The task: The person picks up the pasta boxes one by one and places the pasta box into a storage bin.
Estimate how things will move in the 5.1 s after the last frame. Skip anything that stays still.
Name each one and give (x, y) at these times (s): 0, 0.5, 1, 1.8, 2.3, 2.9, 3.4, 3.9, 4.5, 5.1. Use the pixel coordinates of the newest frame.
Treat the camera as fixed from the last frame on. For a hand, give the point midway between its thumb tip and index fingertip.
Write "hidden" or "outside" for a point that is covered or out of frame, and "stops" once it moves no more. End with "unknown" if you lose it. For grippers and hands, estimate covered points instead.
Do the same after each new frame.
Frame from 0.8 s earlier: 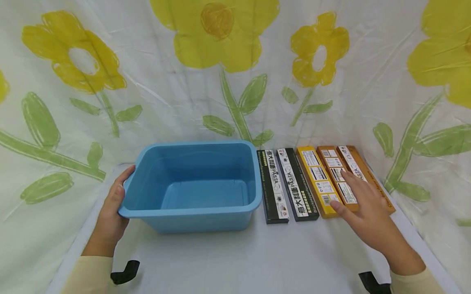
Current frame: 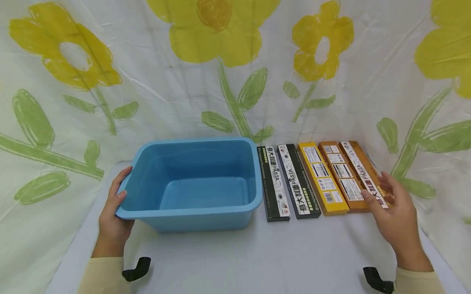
right hand: (370, 182) (384, 187) (390, 193) (381, 201) (383, 200) (385, 199) (391, 197) (391, 195) (391, 193) (388, 191)

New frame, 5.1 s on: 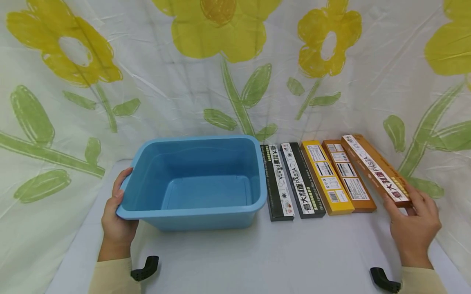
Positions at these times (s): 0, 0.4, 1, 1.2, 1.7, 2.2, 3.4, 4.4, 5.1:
orange-brown pasta box with white title stripe: (376, 169) (367, 166) (357, 161) (355, 161) (344, 160) (328, 161) (282, 175) (259, 185) (250, 184)
right hand: (395, 191) (388, 189) (378, 188) (375, 188) (366, 188) (357, 192) (320, 204) (300, 200) (291, 191)

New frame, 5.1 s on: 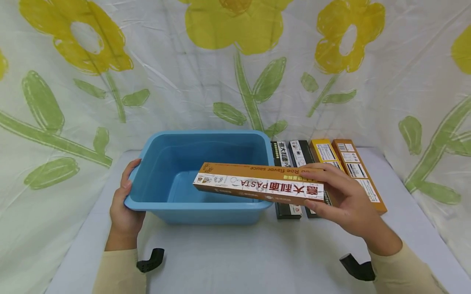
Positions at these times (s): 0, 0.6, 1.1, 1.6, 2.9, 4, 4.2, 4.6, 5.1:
orange-brown pasta box with white title stripe: (260, 182) (254, 183) (247, 187) (242, 191) (208, 192) (201, 192) (202, 191) (206, 196) (210, 198)
right hand: (303, 191) (293, 184) (278, 183) (256, 188) (215, 190) (207, 189) (208, 190) (210, 188) (215, 188)

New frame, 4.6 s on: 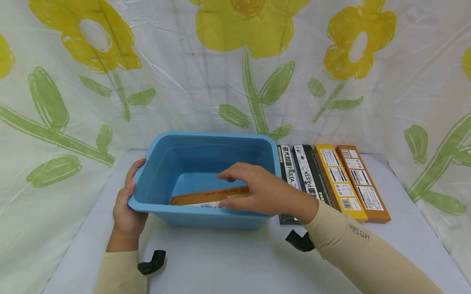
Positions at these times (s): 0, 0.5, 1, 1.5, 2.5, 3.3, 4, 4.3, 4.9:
right hand: (216, 192) (222, 191) (238, 185) (253, 182) (292, 174) (324, 175) (344, 176) (352, 177) (367, 180)

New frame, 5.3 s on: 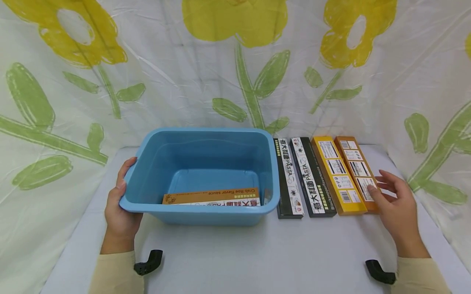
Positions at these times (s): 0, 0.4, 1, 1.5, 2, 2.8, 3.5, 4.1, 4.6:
right hand: (373, 177) (372, 184) (370, 189) (375, 193) (377, 196) (376, 196) (377, 196) (382, 191) (383, 189)

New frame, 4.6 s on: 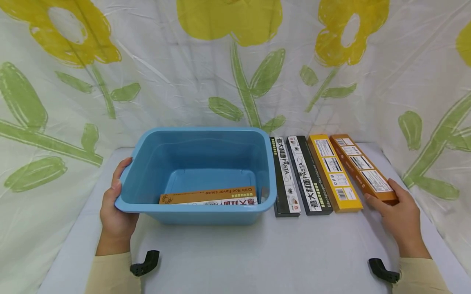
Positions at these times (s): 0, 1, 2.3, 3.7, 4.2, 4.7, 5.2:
orange-brown pasta box with white label panels: (363, 167) (366, 168) (366, 162) (356, 147) (351, 144) (345, 141) (332, 143)
right hand: (378, 186) (384, 185) (383, 181) (377, 173) (373, 169) (370, 171) (359, 176)

